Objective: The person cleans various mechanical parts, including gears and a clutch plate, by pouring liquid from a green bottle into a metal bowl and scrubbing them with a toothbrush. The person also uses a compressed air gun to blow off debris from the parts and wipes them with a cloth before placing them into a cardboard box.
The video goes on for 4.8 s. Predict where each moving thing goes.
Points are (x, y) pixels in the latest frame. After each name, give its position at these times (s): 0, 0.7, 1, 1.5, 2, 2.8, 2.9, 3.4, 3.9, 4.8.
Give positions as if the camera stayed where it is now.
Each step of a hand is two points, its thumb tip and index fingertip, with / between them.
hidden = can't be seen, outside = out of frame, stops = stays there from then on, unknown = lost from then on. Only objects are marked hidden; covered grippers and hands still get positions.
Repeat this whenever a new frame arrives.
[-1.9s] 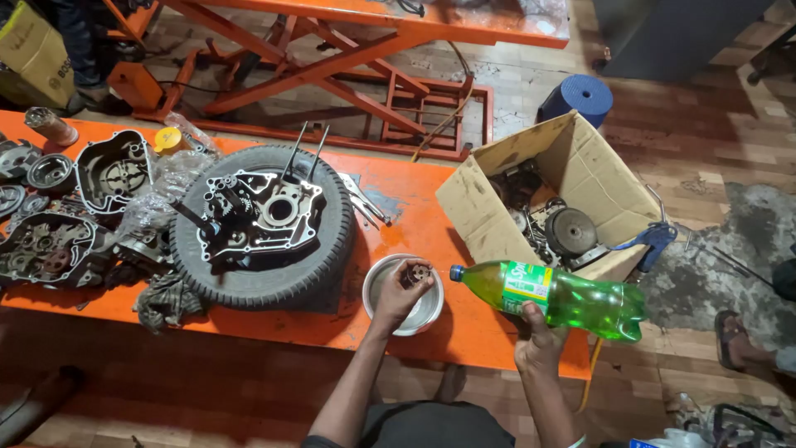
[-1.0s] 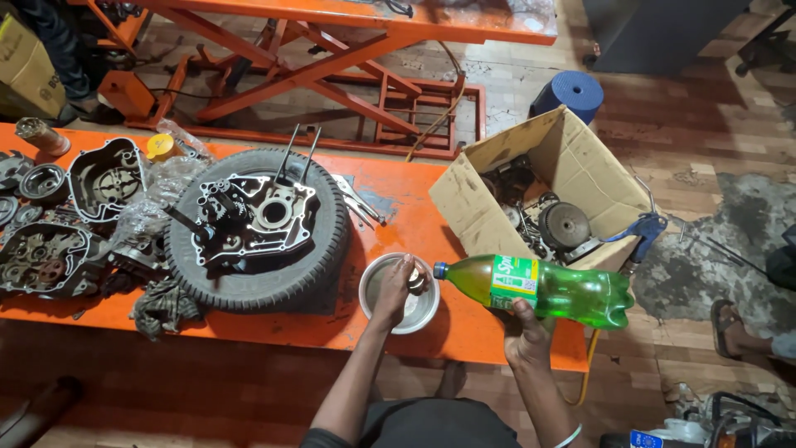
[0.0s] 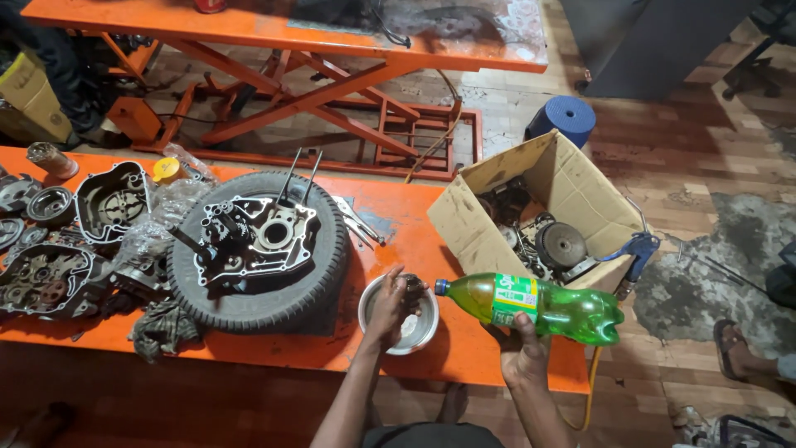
grooved cylindrical metal part: (412, 290) (410, 287) (410, 290) (408, 282) (404, 288) (411, 281) (403, 276) (410, 274) (415, 273) (405, 283)
left hand: (402, 279)/(405, 266) (428, 293)/(418, 275) (427, 289)/(421, 290) (391, 264)/(406, 261) (388, 264)/(413, 273) (397, 266)/(405, 264) (410, 273)/(408, 263) (399, 261)/(427, 259) (430, 281)/(426, 263) (405, 267)/(402, 264)
right hand: (519, 316)/(526, 294) (511, 313)/(522, 291) (506, 313)/(519, 291) (499, 307)/(519, 287) (503, 307)/(520, 287) (504, 304)/(523, 284) (503, 305)/(524, 286) (507, 303)/(529, 282) (510, 301)/(527, 282) (487, 306)/(519, 283)

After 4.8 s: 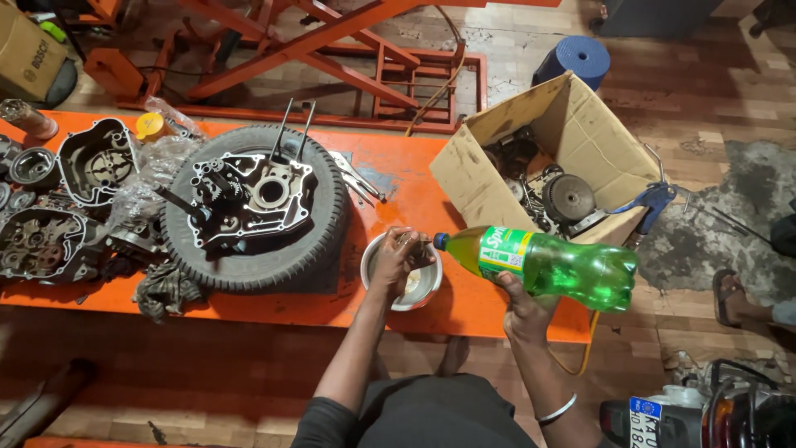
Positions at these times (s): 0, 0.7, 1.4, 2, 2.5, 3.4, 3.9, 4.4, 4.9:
green Sprite bottle: (539, 263) (511, 286) (561, 286) (572, 294) (576, 312) (575, 309) (578, 307) (582, 297) (580, 292)
left hand: (414, 234)/(411, 231) (422, 253)/(414, 247) (404, 234)/(423, 240) (440, 253)/(428, 244) (414, 235)/(420, 237) (408, 227)/(418, 233) (428, 241)/(419, 221) (404, 237)/(413, 233) (425, 254)/(415, 219)
right hand: (502, 275)/(536, 250) (486, 292)/(521, 268) (513, 285)/(542, 263) (514, 288)/(546, 260) (512, 292)/(546, 270) (513, 290)/(548, 264) (517, 286)/(550, 261) stops

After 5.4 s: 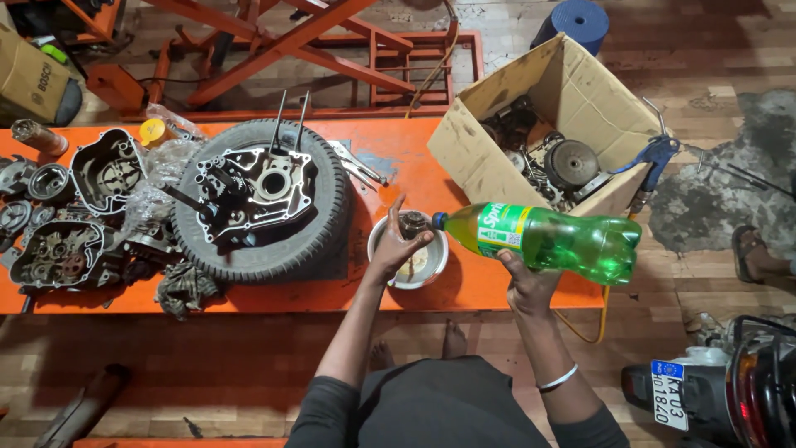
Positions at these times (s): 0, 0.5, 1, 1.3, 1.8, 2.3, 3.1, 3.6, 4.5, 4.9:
green Sprite bottle: (540, 239) (493, 231) (492, 251) (496, 257) stops
grooved cylindrical metal part: (413, 224) (409, 226) (384, 246) (369, 243) (360, 251) (379, 249) (379, 247) (385, 231) (393, 223) (406, 230)
green toothbrush: (410, 265) (410, 265) (410, 265) (410, 265) (377, 254) (371, 251) (375, 239) (372, 242) (409, 235) (416, 227)
left hand: (431, 236)/(403, 194) (409, 211)/(411, 209) (375, 236)/(384, 230) (358, 231)/(369, 225) (347, 240)/(361, 234) (358, 232)/(381, 239) (369, 210)/(389, 239) (368, 205)/(396, 233) (409, 232)/(393, 212) (422, 239)/(407, 218)
right hand: (503, 252)/(536, 223) (508, 240)/(494, 228) (521, 262)/(479, 253) (461, 271)/(449, 272) (400, 268)/(405, 260) (405, 287)/(399, 259) (416, 272)/(403, 247) (417, 282)/(399, 247) (436, 276)/(421, 242) (439, 262)/(427, 227)

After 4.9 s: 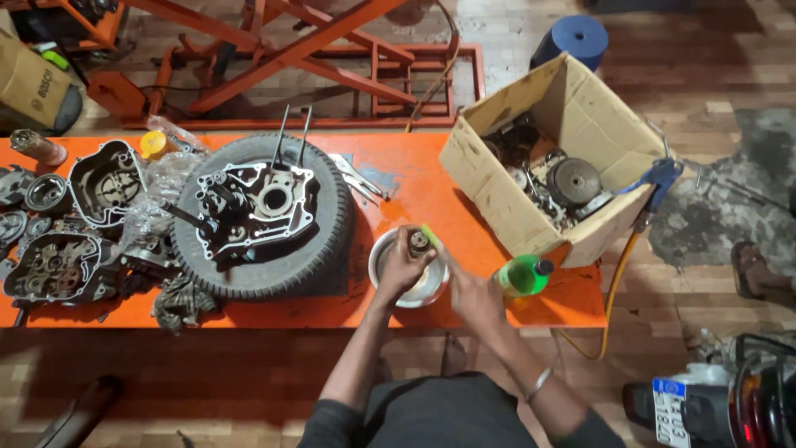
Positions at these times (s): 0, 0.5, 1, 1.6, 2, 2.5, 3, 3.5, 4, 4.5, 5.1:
green Sprite bottle: (521, 276) (521, 276) (521, 276) (521, 276) (521, 276) (521, 276) (521, 276) (521, 276) (515, 300) (511, 225) (510, 246)
grooved cylindrical metal part: (418, 243) (407, 251) (396, 239) (412, 259) (395, 248) (388, 243) (385, 251) (390, 265) (405, 258) (407, 250) (405, 250)
green toothbrush: (435, 244) (416, 247) (421, 261) (426, 251) (422, 258) (402, 252) (403, 254) (425, 279) stops
left hand: (435, 252)/(419, 230) (395, 232)/(409, 236) (382, 223)/(401, 222) (403, 239)/(420, 237) (377, 225)/(397, 232) (378, 236)/(393, 237) (374, 240)/(381, 245) (385, 243)/(393, 251) (409, 254)/(410, 246) (420, 256)/(417, 241) (405, 242)/(407, 226)
right hand: (453, 276)/(442, 241) (431, 277)/(422, 244) (446, 292)/(429, 263) (446, 282)/(435, 255) (440, 297)/(426, 265) (420, 285)/(409, 256) (422, 282)/(412, 252) (471, 273)/(472, 265) (499, 299)/(515, 296) (488, 251)/(509, 217) (474, 267)/(492, 241)

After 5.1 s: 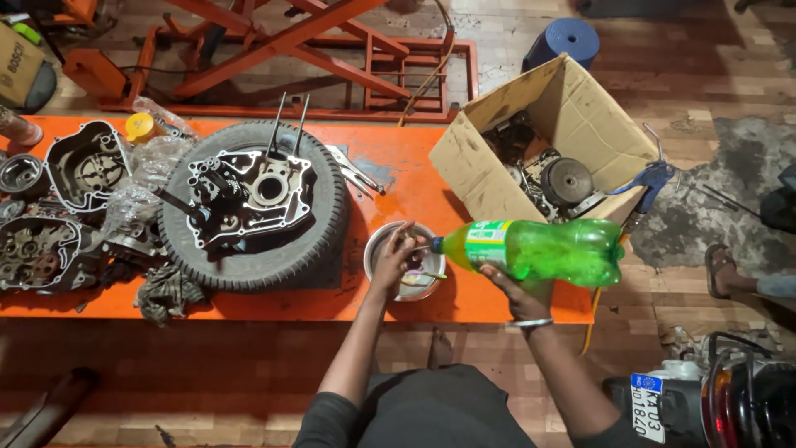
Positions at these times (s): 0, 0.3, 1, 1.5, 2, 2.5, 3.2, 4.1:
green Sprite bottle: (530, 250) (532, 256) (488, 271) (477, 257) stops
grooved cylindrical metal part: (410, 249) (408, 242) (445, 244) (399, 255) (403, 263) (349, 298) (309, 351) (293, 342)
blue compressed air gun: (654, 178) (654, 178) (654, 178) (654, 178) (650, 191) (478, 312) (367, 353) (360, 368)
left hand: (411, 240)/(412, 225) (395, 229)/(414, 234) (460, 252)/(458, 231) (387, 241)/(393, 247) (385, 258)/(392, 241) (372, 294)/(357, 288) (325, 348)/(309, 338) (309, 335)/(300, 331)
right hand: (485, 269)/(503, 244) (487, 277)/(510, 241) (503, 261)/(469, 262) (516, 297)/(499, 298) (641, 201)/(661, 197) (500, 323)/(489, 297) (386, 350)/(380, 329) (383, 365)/(380, 350)

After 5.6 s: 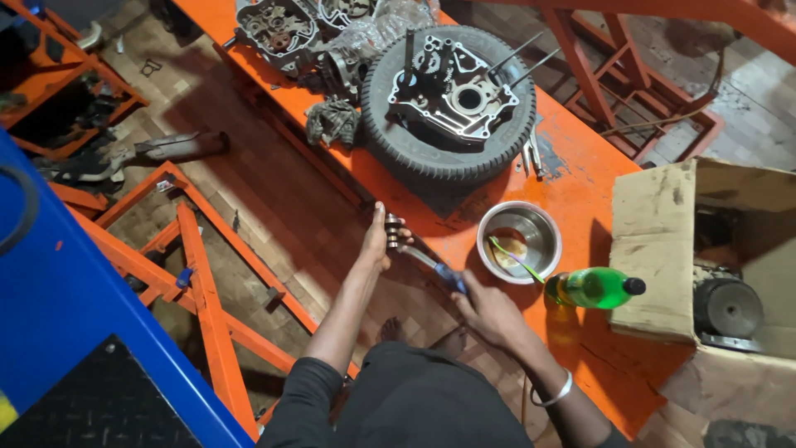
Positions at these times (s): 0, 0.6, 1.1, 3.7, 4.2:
grooved cylindrical metal part: (392, 231) (386, 225) (387, 225) (66, 340) (47, 378)
blue compressed air gun: (450, 277) (435, 279) (446, 263) (463, 231) (463, 231)
left hand: (376, 204)/(400, 221) (355, 206)/(387, 214) (377, 200)/(388, 207) (84, 351)/(58, 315) (98, 302)/(73, 276)
right hand: (456, 295)/(462, 283) (442, 299)/(441, 276) (453, 278)/(454, 256) unknown

